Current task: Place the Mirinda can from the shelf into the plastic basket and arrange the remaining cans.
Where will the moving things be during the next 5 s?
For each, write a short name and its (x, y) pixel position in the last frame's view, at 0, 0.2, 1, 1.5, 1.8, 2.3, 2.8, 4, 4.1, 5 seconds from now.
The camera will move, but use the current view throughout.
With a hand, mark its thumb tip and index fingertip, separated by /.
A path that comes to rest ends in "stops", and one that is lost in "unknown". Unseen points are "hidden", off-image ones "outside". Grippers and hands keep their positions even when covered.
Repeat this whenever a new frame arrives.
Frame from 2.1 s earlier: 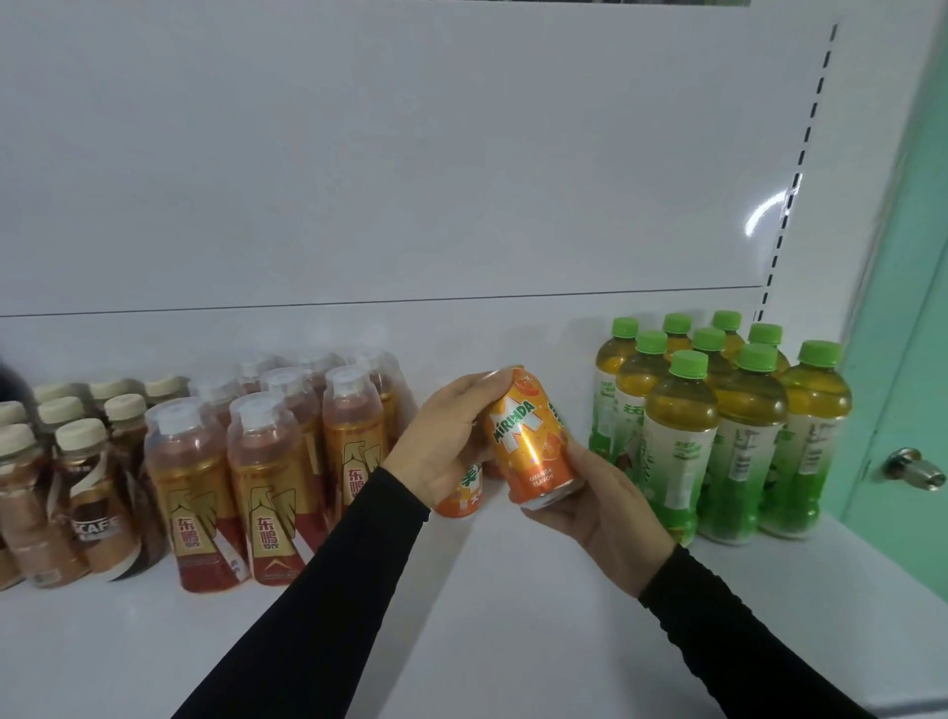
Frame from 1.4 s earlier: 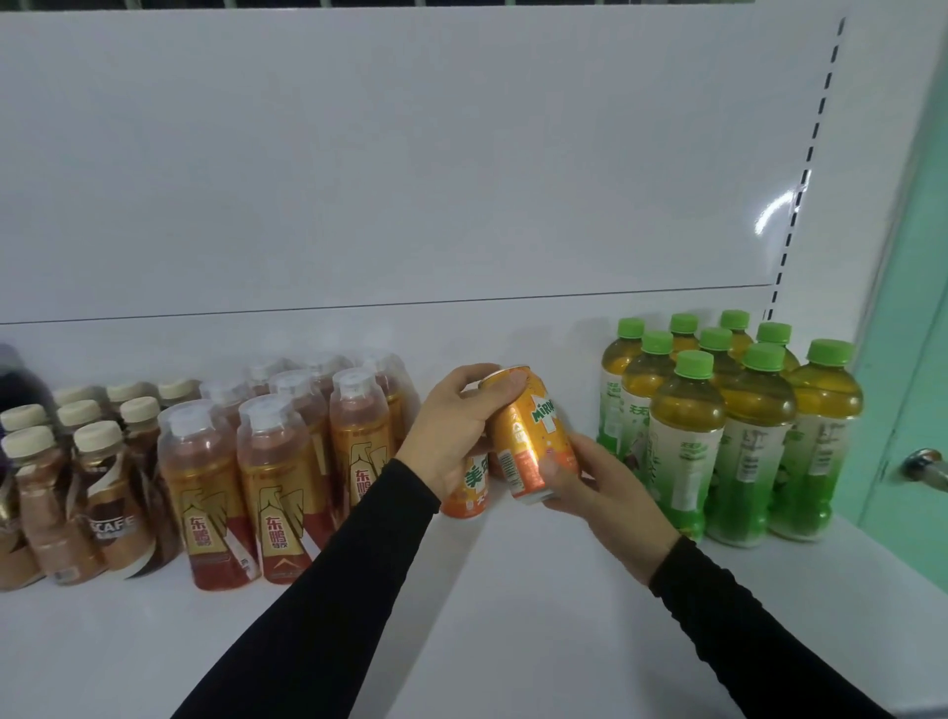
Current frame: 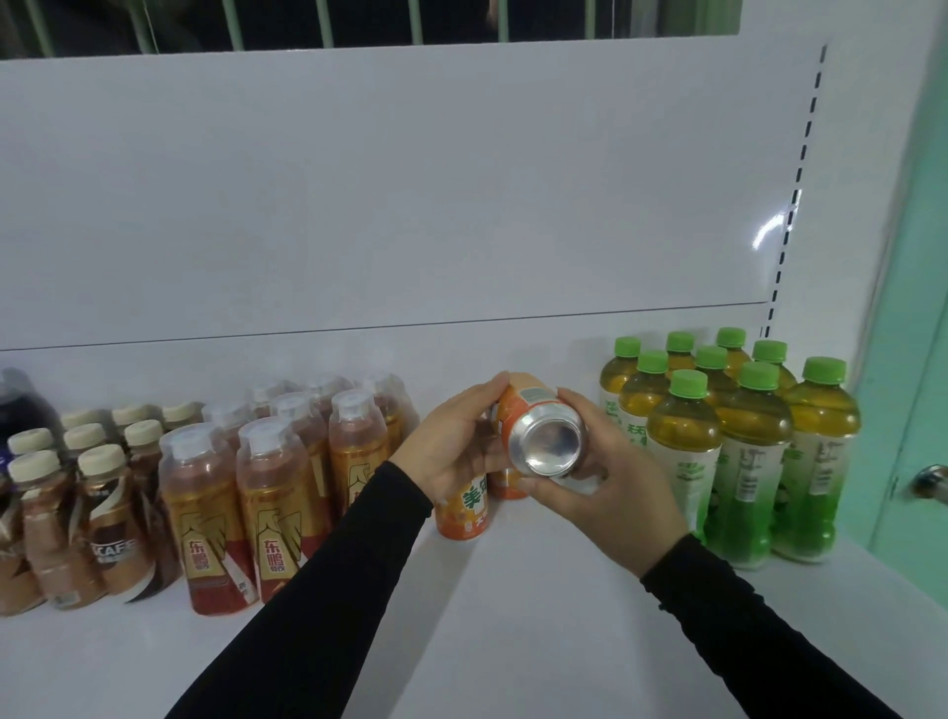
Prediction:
orange Mirinda can: (539, 427) (539, 427) (539, 436) (545, 461) (575, 516) outside hidden outside outside outside
left hand: (511, 376)/(527, 396) (508, 380)/(536, 402) (544, 426)/(527, 368) (560, 494)/(542, 415) (573, 516)/(562, 461) outside unknown
right hand: (516, 485)/(549, 391) (516, 484)/(551, 393) (524, 479)/(535, 428) (533, 522)/(558, 442) (578, 592)/(628, 494) outside unknown

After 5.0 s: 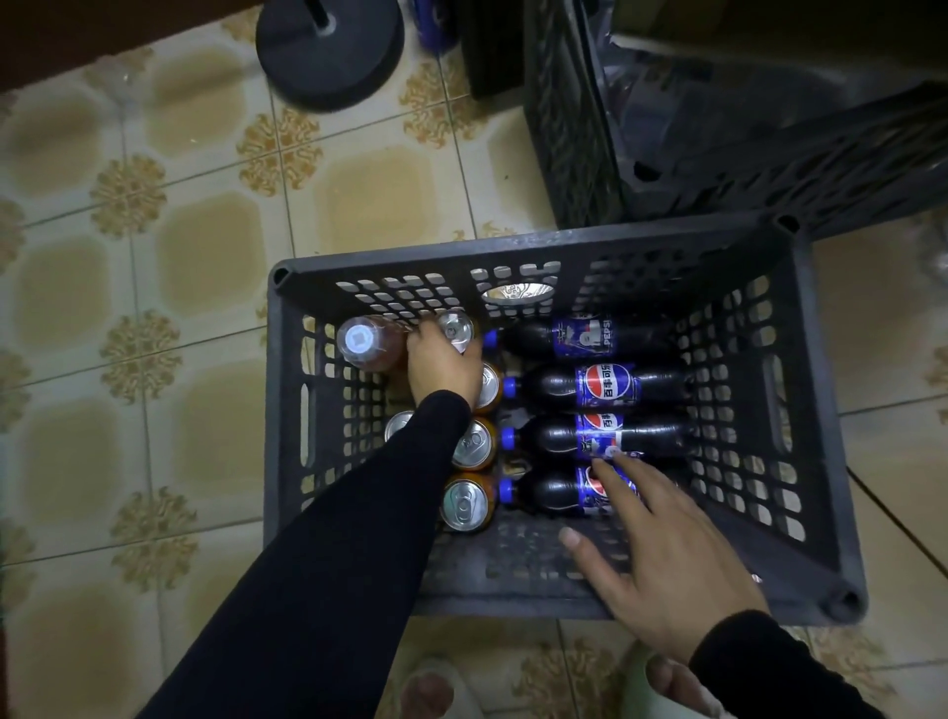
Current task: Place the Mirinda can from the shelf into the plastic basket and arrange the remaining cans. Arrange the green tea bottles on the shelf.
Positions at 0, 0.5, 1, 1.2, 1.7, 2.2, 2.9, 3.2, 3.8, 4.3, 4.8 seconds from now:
orange Mirinda can: (456, 335) (447, 339) (425, 360) (425, 360) (425, 360) hidden hidden hidden hidden hidden hidden
left hand: (477, 340)/(442, 331) (471, 349)/(429, 323) (327, 377)/(326, 359) unknown
right hand: (581, 531)/(591, 450) (571, 531)/(593, 456) (528, 564)/(582, 438) unknown

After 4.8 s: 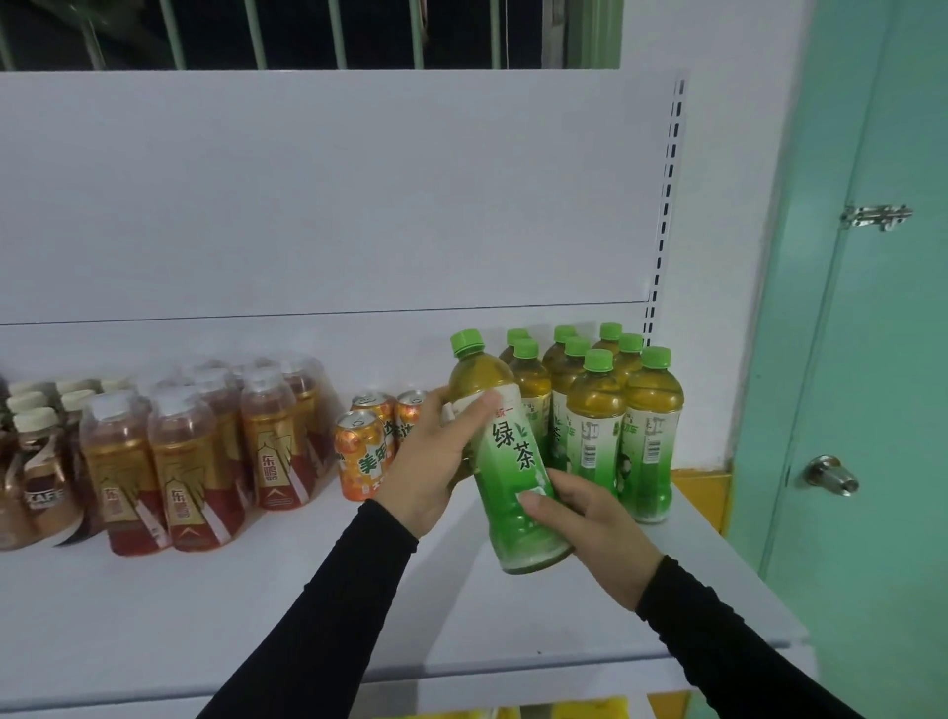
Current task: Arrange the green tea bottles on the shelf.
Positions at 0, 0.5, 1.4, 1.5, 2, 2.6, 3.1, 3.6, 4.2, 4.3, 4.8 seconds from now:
green tea bottle: (505, 452) (499, 452) (509, 453) (508, 449) (503, 447) (499, 443) (503, 424) (510, 430) (509, 433) (512, 436) (520, 452)
left hand: (496, 397)/(483, 390) (498, 401)/(478, 388) (497, 403)/(479, 388) (504, 400)/(477, 384) (507, 396)/(469, 374) (508, 424)/(465, 368) (492, 376)/(490, 387) (491, 378)/(492, 396) (516, 429)/(492, 352) (524, 422)/(500, 359) (526, 477)/(520, 392)
right hand: (514, 499)/(502, 483) (512, 503)/(504, 473) (523, 501)/(506, 484) (518, 502)/(510, 479) (519, 506)/(508, 484) (537, 488)/(516, 458) (492, 504)/(524, 390) (494, 491)/(524, 380) (504, 489)/(503, 444) (499, 502)/(507, 449) (497, 513)/(515, 452)

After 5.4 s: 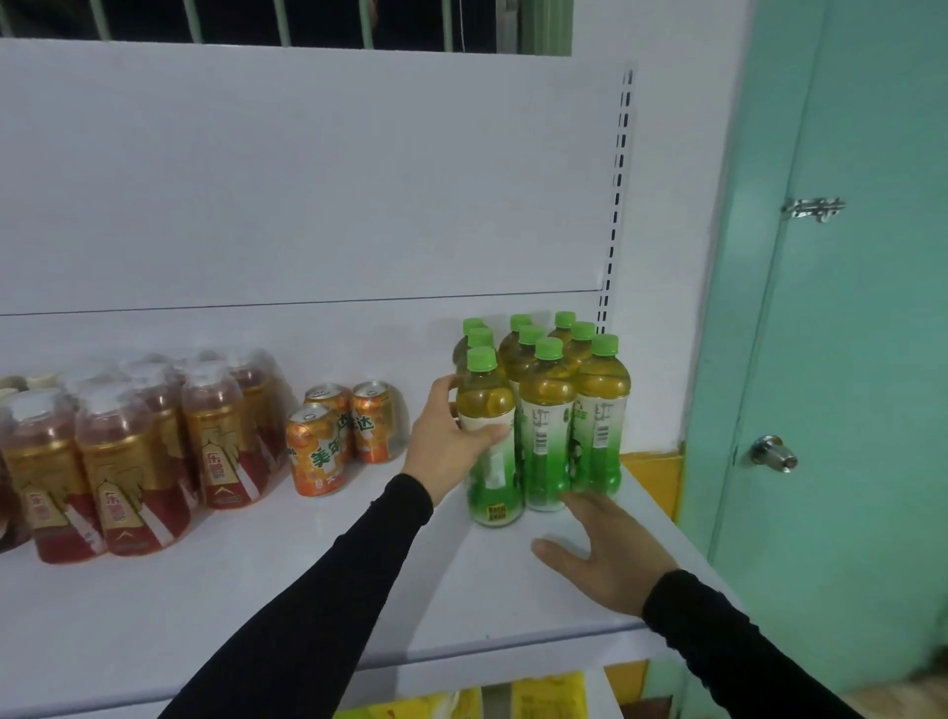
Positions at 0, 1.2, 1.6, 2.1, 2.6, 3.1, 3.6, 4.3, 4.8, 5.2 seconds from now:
green tea bottle: (547, 424) (547, 424) (556, 424) (573, 419) (524, 433) (460, 430) (451, 426) (437, 418) (436, 415) (427, 430)
left hand: (509, 430)/(473, 377) (518, 349)/(493, 318) (565, 355)/(545, 344) (575, 315)/(553, 311) (522, 378)/(518, 364) (472, 372)/(448, 365) (457, 389)/(424, 368) (446, 389)/(409, 363) (445, 392)/(405, 364) (433, 392)/(407, 371)
right hand: (531, 538)/(555, 487) (568, 550)/(581, 504) (571, 501)/(588, 471) (547, 482)/(564, 445) (542, 477)/(508, 460) (477, 497)/(482, 459) (459, 509)/(464, 466) (461, 491)/(458, 454) (447, 498)/(454, 457) (457, 480)/(448, 468)

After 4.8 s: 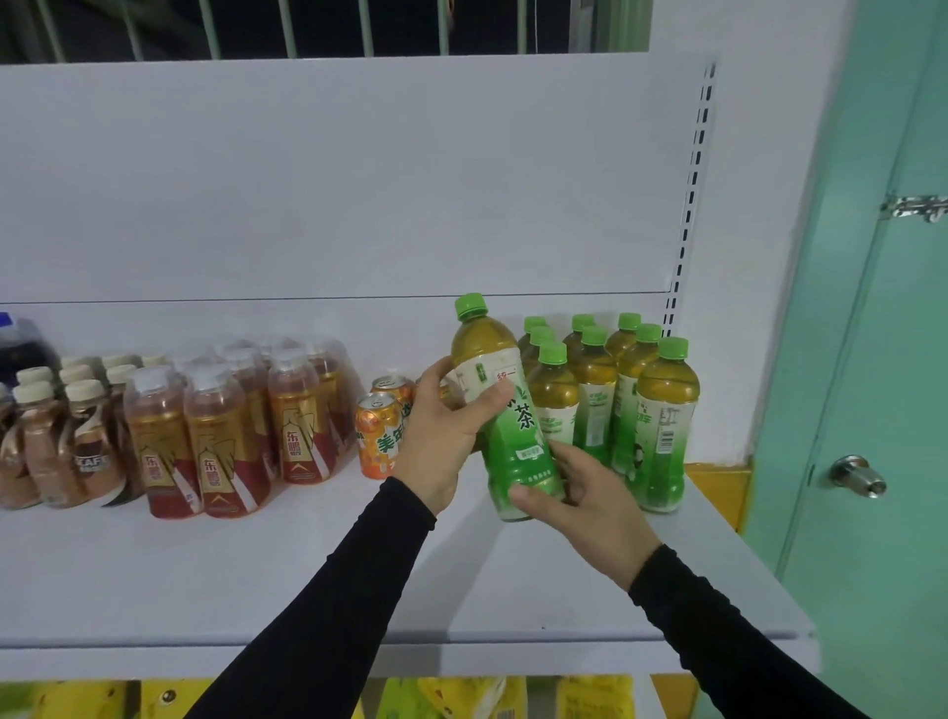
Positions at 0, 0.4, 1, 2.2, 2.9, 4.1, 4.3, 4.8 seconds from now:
green tea bottle: (504, 408) (495, 421) (500, 411) (494, 408) (484, 399) (579, 446) (609, 473) (624, 465)
left hand: (509, 386)/(470, 358) (498, 386)/(472, 365) (504, 391)/(459, 349) (503, 391)/(449, 341) (466, 368)/(470, 375) (595, 454)/(581, 384) (615, 496)/(618, 426) (647, 400)/(649, 369)
right hand: (509, 488)/(515, 450) (520, 471)/(509, 460) (514, 480)/(513, 443) (508, 481)/(505, 447) (473, 454)/(503, 354) (555, 519)/(584, 457) (580, 523)/(605, 458) (599, 537)/(607, 475)

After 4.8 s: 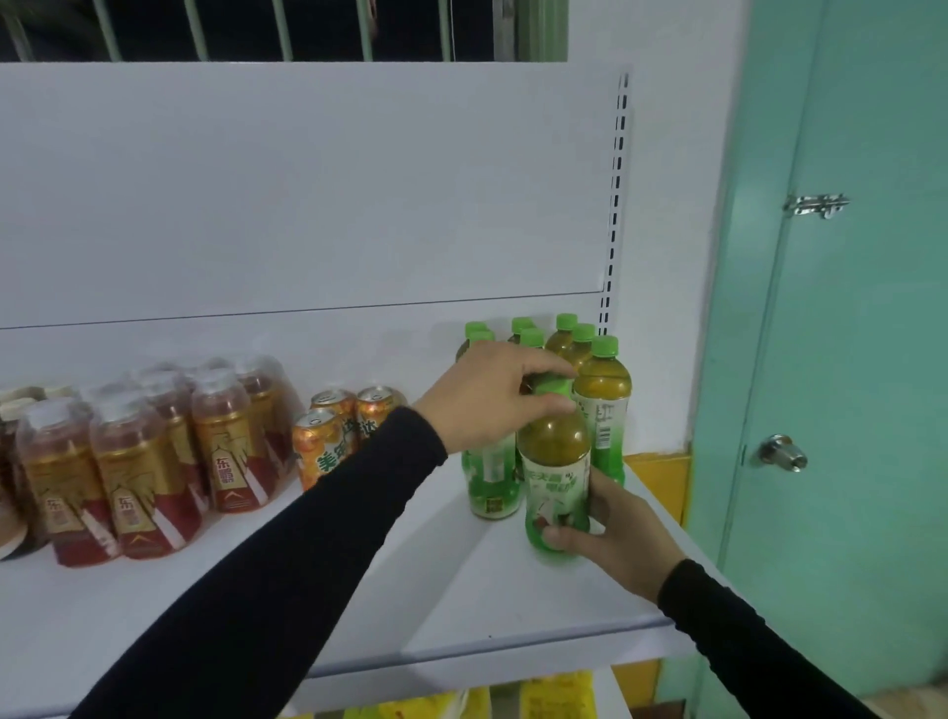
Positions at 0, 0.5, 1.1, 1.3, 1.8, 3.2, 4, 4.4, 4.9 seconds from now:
green tea bottle: (554, 467) (567, 428) (597, 420) (587, 401) stops
green tea bottle: (601, 415) (601, 415) (601, 415) (601, 415) (623, 419) (539, 413) (526, 403) stops
left hand: (576, 400)/(578, 370) (560, 352)/(554, 342) (583, 336)/(571, 321) (627, 348)/(600, 335) (632, 329)/(611, 315) (544, 363)/(522, 360) (537, 356)/(499, 345) (528, 370)/(505, 354) (524, 373)/(495, 351)
right hand: (543, 538)/(548, 475) (594, 544)/(605, 501) (598, 541)/(608, 505) (623, 504)/(622, 480) (616, 478)/(630, 431) (585, 456)/(556, 435) (548, 475)/(547, 434) (588, 442)/(541, 439) (580, 452)/(532, 447)

